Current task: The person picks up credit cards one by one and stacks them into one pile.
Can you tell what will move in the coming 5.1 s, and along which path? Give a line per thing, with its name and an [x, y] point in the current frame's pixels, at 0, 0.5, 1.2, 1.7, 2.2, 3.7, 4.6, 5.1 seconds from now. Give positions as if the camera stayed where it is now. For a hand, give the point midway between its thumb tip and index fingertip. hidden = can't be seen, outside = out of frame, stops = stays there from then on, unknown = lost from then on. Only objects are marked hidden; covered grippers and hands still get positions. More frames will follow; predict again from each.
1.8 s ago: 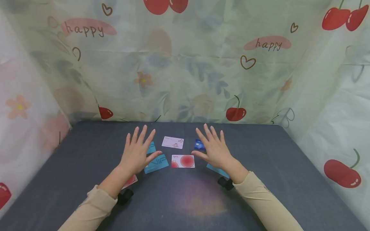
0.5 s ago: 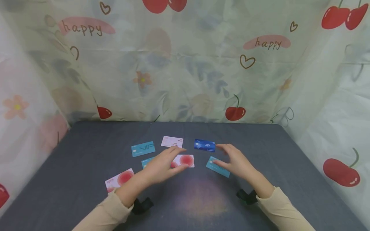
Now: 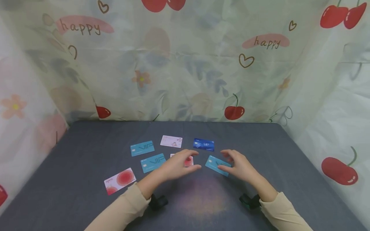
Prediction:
teal VIP card: [218, 166] [218, 166] [219, 166] [219, 166] [219, 166] [217, 162] [211, 161] [207, 159]
left hand: [199, 158] [206, 159] [210, 160] [211, 159] [211, 160] [208, 158] [202, 157] [198, 156]
right hand: [219, 158] [222, 163] [228, 169] [228, 169] [228, 169] [225, 164] [220, 160] [216, 159]

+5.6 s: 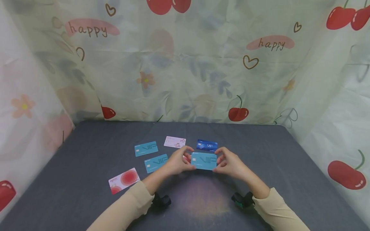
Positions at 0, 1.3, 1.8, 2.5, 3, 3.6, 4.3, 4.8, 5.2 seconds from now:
teal VIP card: [204, 161] [189, 164] [184, 167] [183, 172] [184, 175] [184, 179] [185, 181] stops
left hand: [194, 158] [179, 161] [175, 164] [175, 169] [175, 172] [176, 176] stops
right hand: [213, 160] [198, 163] [194, 165] [193, 169] [194, 172] [195, 176] stops

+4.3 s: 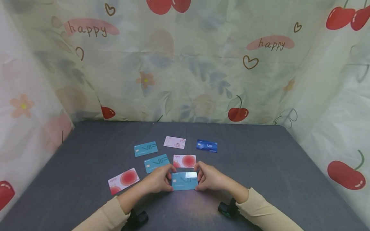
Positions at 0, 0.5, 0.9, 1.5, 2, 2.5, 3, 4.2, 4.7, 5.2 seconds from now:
left hand: [176, 179] [176, 179] [176, 179] [176, 180] [175, 178] [174, 170] [175, 162] [176, 159] stops
right hand: [195, 178] [195, 178] [195, 179] [195, 179] [195, 178] [196, 171] [196, 164] [194, 159] stops

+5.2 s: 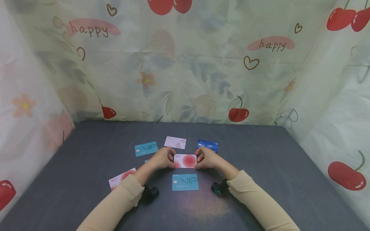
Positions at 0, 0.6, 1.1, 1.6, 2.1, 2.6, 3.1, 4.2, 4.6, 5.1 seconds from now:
pink card with red circles: [185, 161] [186, 160] [186, 159] [186, 159] [185, 159] [186, 159] [185, 160] [185, 164] [185, 166] [185, 170]
left hand: [177, 159] [177, 157] [177, 157] [176, 156] [175, 156] [175, 157] [175, 158] [175, 161] [174, 164] [175, 168]

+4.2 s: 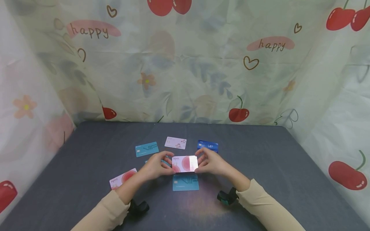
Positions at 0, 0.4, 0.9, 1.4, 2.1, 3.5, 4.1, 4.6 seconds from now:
pink card with red circles: [185, 164] [185, 166] [185, 170] [185, 173] [185, 178] [186, 181] stops
left hand: [175, 162] [175, 164] [175, 168] [176, 171] [176, 175] [177, 179] stops
right hand: [195, 161] [195, 163] [195, 167] [195, 170] [195, 174] [195, 177] stops

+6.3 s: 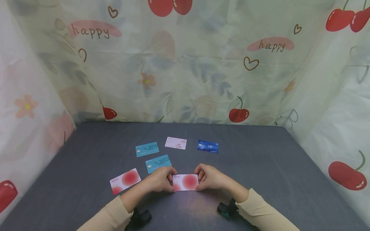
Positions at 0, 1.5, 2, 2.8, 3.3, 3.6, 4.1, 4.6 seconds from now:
left hand: [177, 180] [180, 163] [187, 153] [197, 147] [202, 145] stops
right hand: [195, 179] [201, 167] [209, 156] [215, 149] stops

